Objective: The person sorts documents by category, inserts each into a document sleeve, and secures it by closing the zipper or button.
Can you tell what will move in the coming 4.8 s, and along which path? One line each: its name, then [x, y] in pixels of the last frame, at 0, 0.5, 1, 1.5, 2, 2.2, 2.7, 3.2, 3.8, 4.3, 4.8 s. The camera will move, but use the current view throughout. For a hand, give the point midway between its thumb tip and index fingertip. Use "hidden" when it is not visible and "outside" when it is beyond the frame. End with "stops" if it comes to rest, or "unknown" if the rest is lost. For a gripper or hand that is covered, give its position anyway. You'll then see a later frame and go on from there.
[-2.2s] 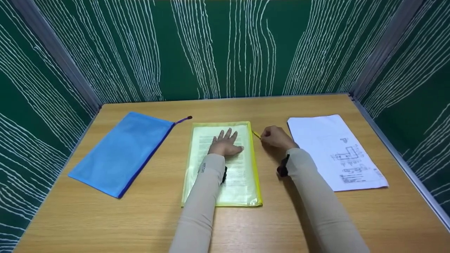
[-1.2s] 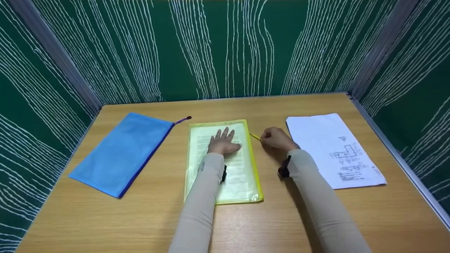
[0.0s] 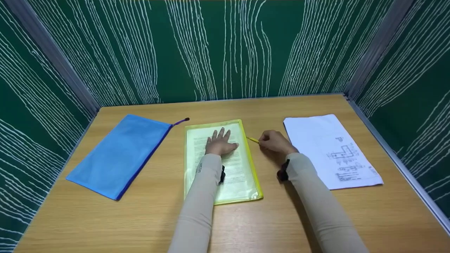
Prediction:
right hand: [268, 141] [268, 142] [268, 144] [269, 146] [272, 149] [271, 150] [274, 154] [277, 157] [281, 163] [285, 168] [294, 174]

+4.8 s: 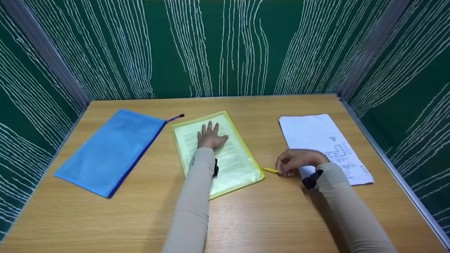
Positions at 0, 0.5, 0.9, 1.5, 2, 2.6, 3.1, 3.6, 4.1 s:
right hand: [289, 171] [294, 175] [297, 177] [297, 179] [294, 179] [294, 177] [291, 171] [283, 152] [270, 142]

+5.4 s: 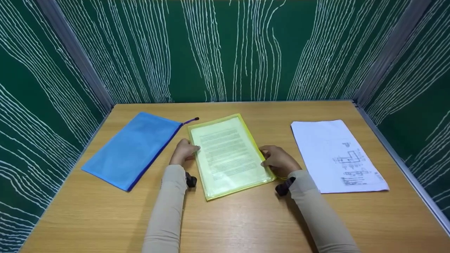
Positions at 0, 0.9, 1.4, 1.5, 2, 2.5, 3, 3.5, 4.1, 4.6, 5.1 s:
yellow zipper document sleeve: [227, 155] [228, 153] [233, 152] [235, 152] [244, 150] [252, 151] [260, 152] [267, 151] stops
left hand: [205, 144] [204, 141] [210, 138] [211, 138] [220, 137] [228, 137] [237, 138] [243, 137] stops
right hand: [268, 156] [268, 155] [275, 154] [276, 153] [285, 153] [294, 154] [302, 155] [308, 156] [309, 159] stops

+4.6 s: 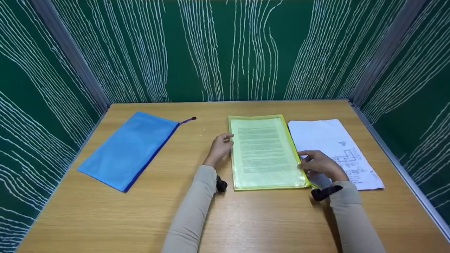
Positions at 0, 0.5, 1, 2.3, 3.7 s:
left hand: [242, 137] [241, 137] [239, 137] [199, 131] [164, 149]
right hand: [305, 159] [305, 159] [305, 158] [339, 137] [359, 151]

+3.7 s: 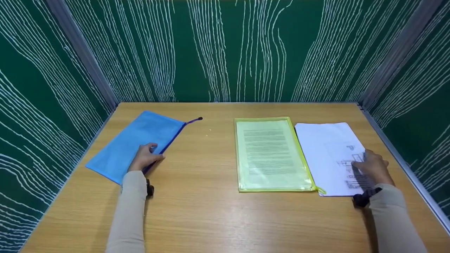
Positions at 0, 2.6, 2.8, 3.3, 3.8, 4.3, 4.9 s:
blue zipper document sleeve: [138, 148] [144, 148] [148, 149] [154, 150] [161, 150] [166, 151] [173, 152]
white sheet with technical drawing: [339, 158] hidden [339, 152] [338, 150] [332, 151] [325, 152] [320, 151]
left hand: [170, 149] [179, 147] [183, 147] [191, 148] [197, 148] [203, 148] [209, 149]

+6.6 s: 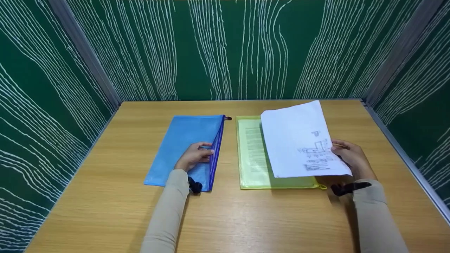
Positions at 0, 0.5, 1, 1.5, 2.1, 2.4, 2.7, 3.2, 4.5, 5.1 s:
blue zipper document sleeve: [187, 151] [192, 151] [194, 151] [194, 151] [199, 152] stops
white sheet with technical drawing: [301, 142] [294, 142] [288, 142] [281, 143] [271, 146] [270, 146] [267, 146] [265, 145] [261, 147] [260, 147]
left hand: [223, 147] [227, 147] [228, 147] [228, 147] [235, 148] [235, 148] stops
right hand: [340, 143] [333, 143] [324, 143] [318, 144] [309, 145] [307, 145] [306, 145] [303, 143] [297, 145] [296, 146]

